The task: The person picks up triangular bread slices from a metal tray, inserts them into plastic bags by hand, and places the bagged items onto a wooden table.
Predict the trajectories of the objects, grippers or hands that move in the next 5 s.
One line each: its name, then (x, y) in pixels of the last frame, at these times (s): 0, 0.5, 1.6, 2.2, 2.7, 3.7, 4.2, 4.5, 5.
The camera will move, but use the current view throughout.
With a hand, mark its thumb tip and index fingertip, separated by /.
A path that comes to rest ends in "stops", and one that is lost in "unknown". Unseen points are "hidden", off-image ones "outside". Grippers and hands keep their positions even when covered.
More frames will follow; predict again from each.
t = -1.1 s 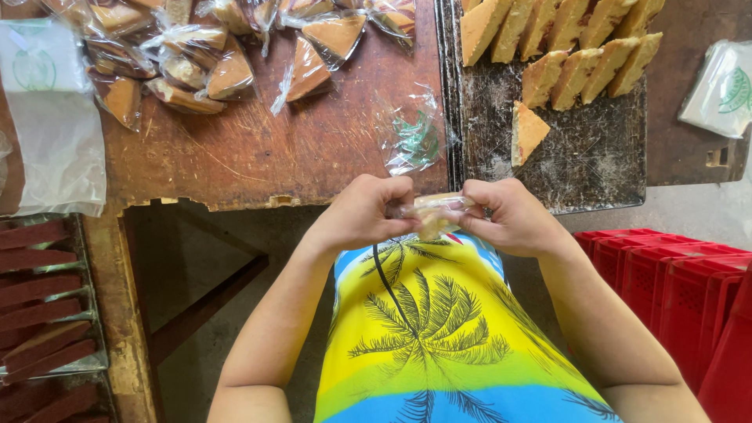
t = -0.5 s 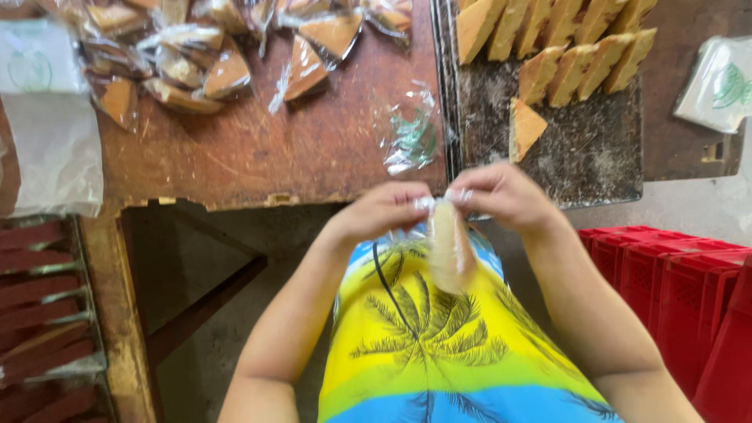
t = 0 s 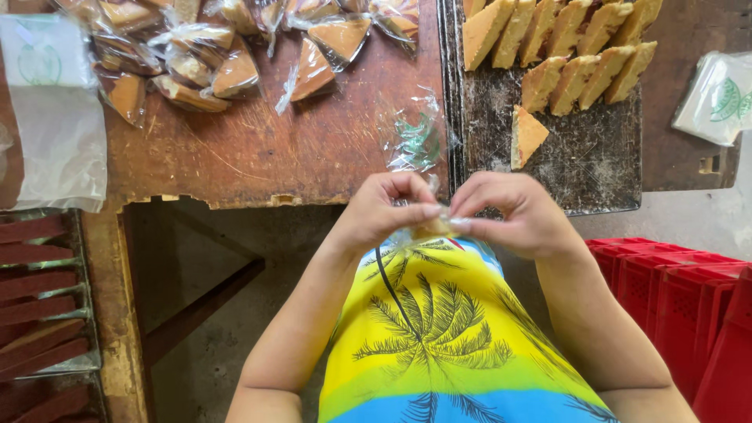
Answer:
bagged triangular bread slice: (432, 226) (410, 185) hidden hidden hidden hidden hidden hidden hidden
triangular marbled bread slice: (526, 135) (526, 135) (526, 135) (526, 135) (526, 135) (486, 140) (490, 144) (437, 207) (421, 203)
clear plastic bag with green logo: hidden hidden (390, 169) (448, 198) (423, 168) (414, 191) (424, 198) (429, 193) (424, 198)
left hand: (430, 203)/(423, 210) (421, 201)/(423, 194) (379, 192)/(348, 158) (416, 211)/(416, 197) (396, 173)/(387, 183) (386, 208)/(397, 173) (395, 213)/(415, 178) (408, 206)/(424, 170) (411, 212)/(430, 166)
right hand: (462, 224)/(455, 217) (427, 187)/(421, 193) (417, 174)/(417, 179) (473, 171)/(473, 193) (466, 170)/(461, 175) (473, 173)/(509, 136) (509, 156)/(521, 130) (465, 222)/(475, 192) (439, 235)/(439, 208)

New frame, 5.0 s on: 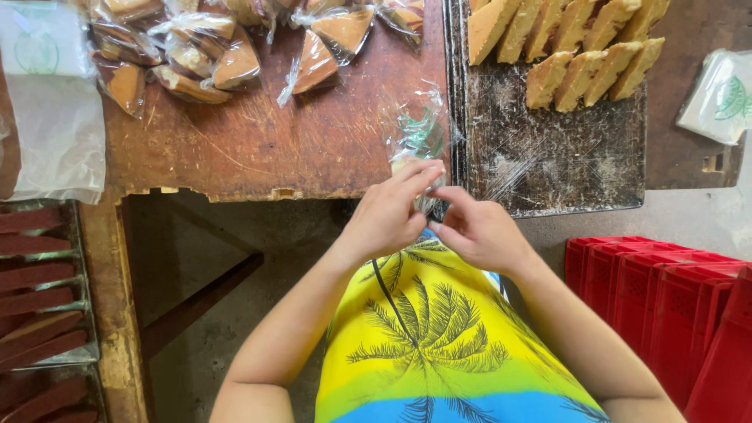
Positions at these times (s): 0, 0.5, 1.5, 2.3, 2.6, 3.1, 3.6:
triangular marbled bread slice: (425, 200) (447, 234) (436, 234) (420, 239) (411, 253) hidden hidden
clear plastic bag with green logo: (428, 194) (442, 213) (435, 229) (415, 234) (411, 245) hidden hidden
clear plastic bag with green logo: (417, 127) (417, 127) (417, 127) (417, 127) (417, 127) (456, 169) (430, 155)
left hand: (414, 208)/(435, 162) (409, 225)/(430, 181) (424, 213)/(421, 211) (425, 236)/(421, 218) (400, 224)/(399, 218) (310, 235)/(292, 191) (298, 242)/(285, 207)
right hand: (441, 232)/(442, 205) (453, 200)/(462, 196) (460, 243)/(457, 233) (419, 220)/(424, 219) (399, 209)/(399, 223) (456, 170)/(464, 126) (434, 181)/(436, 178)

